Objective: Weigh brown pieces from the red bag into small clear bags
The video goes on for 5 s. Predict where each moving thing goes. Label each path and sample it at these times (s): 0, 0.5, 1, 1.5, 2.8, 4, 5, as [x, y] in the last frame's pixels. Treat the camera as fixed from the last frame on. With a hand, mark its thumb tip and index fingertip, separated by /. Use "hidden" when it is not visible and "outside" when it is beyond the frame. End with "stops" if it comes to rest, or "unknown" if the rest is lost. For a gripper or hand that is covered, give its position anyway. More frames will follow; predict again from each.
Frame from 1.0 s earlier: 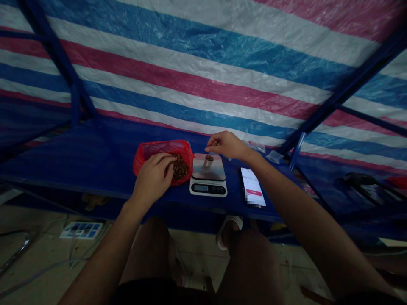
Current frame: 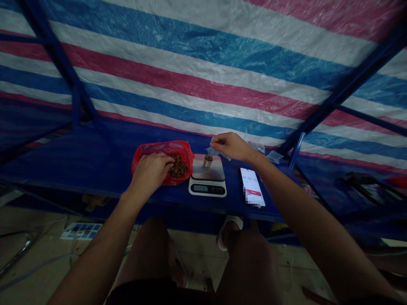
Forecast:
left hand: [171, 164]/[175, 162] [199, 149]/[200, 146] [209, 148]/[209, 147] [209, 153]/[214, 153] [199, 146]/[204, 144] [201, 145]/[202, 146] [209, 144]/[214, 145]
right hand: [211, 146]/[210, 149] [206, 153]/[204, 145] [207, 152]/[209, 145] [213, 155]/[211, 154] [216, 156]/[213, 155] [218, 152]/[216, 153] [221, 154]/[219, 156]

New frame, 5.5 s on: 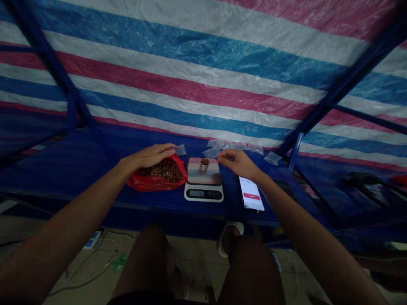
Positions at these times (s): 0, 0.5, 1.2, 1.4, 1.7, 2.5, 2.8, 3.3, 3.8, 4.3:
small clear plastic cup: [203, 165] [203, 165] [203, 165] [205, 165] [206, 162] [210, 151] [211, 146] [206, 137] [205, 167] hidden
small clear zip bag: [180, 150] [179, 154] [181, 154] [182, 150] [190, 142] [198, 152] [198, 150] [196, 149] [188, 145] hidden
left hand: [175, 151]/[180, 150] [173, 151]/[168, 154] [178, 162]/[185, 151] [181, 156]/[186, 150] [189, 150]/[193, 141] [201, 159]/[203, 153] [204, 157]/[205, 152] [203, 151]/[204, 143] [192, 149]/[189, 143] [157, 169]/[160, 171]
right hand: [218, 159]/[217, 162] [215, 158]/[213, 160] [210, 168]/[207, 159] [204, 169]/[205, 160] [205, 165]/[204, 161] [208, 157]/[204, 151] [209, 152]/[205, 143] [208, 142]/[200, 129] [204, 170]/[200, 163] [173, 168]/[164, 170]

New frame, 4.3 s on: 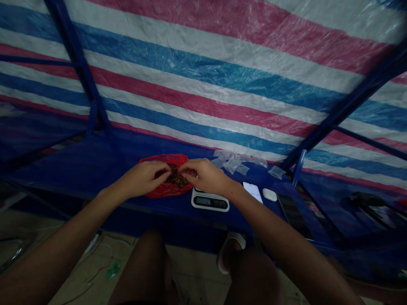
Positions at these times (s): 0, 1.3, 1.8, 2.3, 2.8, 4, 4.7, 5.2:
left hand: [170, 173]/[171, 176] [164, 178]/[168, 179] [167, 177]/[170, 176] [171, 176]/[173, 175] [174, 174]/[176, 174] [212, 171]/[217, 173] [213, 174]/[219, 173] [215, 169]/[220, 173]
right hand: [185, 174]/[176, 175] [176, 169]/[171, 169] [212, 164]/[207, 165] [214, 172]/[207, 171] [212, 172]/[207, 172] [221, 175]/[217, 176] [223, 170]/[218, 170] [223, 170]/[219, 171]

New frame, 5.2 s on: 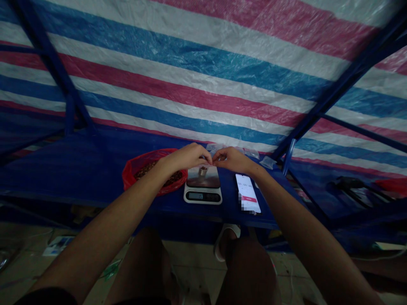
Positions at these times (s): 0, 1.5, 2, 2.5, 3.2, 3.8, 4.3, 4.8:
left hand: [206, 164]/[212, 167] [159, 178]/[165, 174] [165, 166]/[170, 169] [202, 164]/[206, 166] [207, 165]/[212, 166] [161, 176]/[167, 172] [159, 181]/[167, 175] [161, 173]/[167, 173]
right hand: [215, 164]/[211, 164] [221, 158]/[218, 160] [218, 159]/[215, 161] [210, 163]/[207, 166] [213, 164]/[209, 166] [196, 183]/[194, 185] [206, 165]/[203, 167] [207, 151]/[205, 156]

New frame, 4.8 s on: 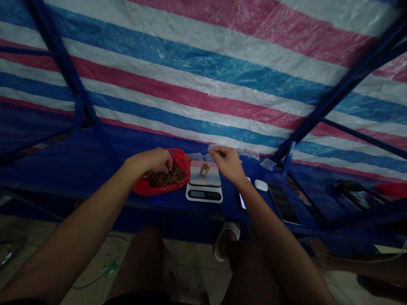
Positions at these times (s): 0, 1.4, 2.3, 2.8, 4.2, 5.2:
left hand: [165, 171]/[170, 172] [204, 166]/[211, 167] [203, 164]/[211, 165] [205, 165]/[216, 163] [197, 156]/[205, 156] [196, 157]/[198, 149]
right hand: [210, 151]/[207, 155] [208, 176]/[208, 177] [210, 166]/[210, 166] [208, 166]/[207, 166] [215, 159]/[214, 156] [210, 160]/[209, 158]

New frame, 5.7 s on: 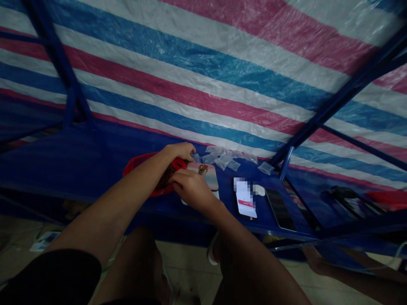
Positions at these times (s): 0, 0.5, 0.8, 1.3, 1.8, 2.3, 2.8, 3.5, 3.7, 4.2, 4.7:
small clear plastic cup: [203, 170] [203, 170] [203, 172] [204, 172] [207, 168] [206, 167] [207, 164] [200, 158] [201, 157] [209, 172] [205, 174]
small clear zip bag: [195, 157] [191, 146] [188, 137] [190, 148] [195, 167] [195, 166] [194, 164] [192, 163] [192, 163] [187, 156] [190, 164]
right hand: [174, 182]/[167, 186] [207, 167]/[207, 159] [202, 178]/[206, 165] [201, 174]/[202, 169] [204, 172]/[204, 165] [204, 171]/[202, 163] [204, 169]/[201, 159] [203, 160]/[188, 156] [205, 159]/[190, 152] [202, 173]/[202, 162] [202, 161]/[200, 159]

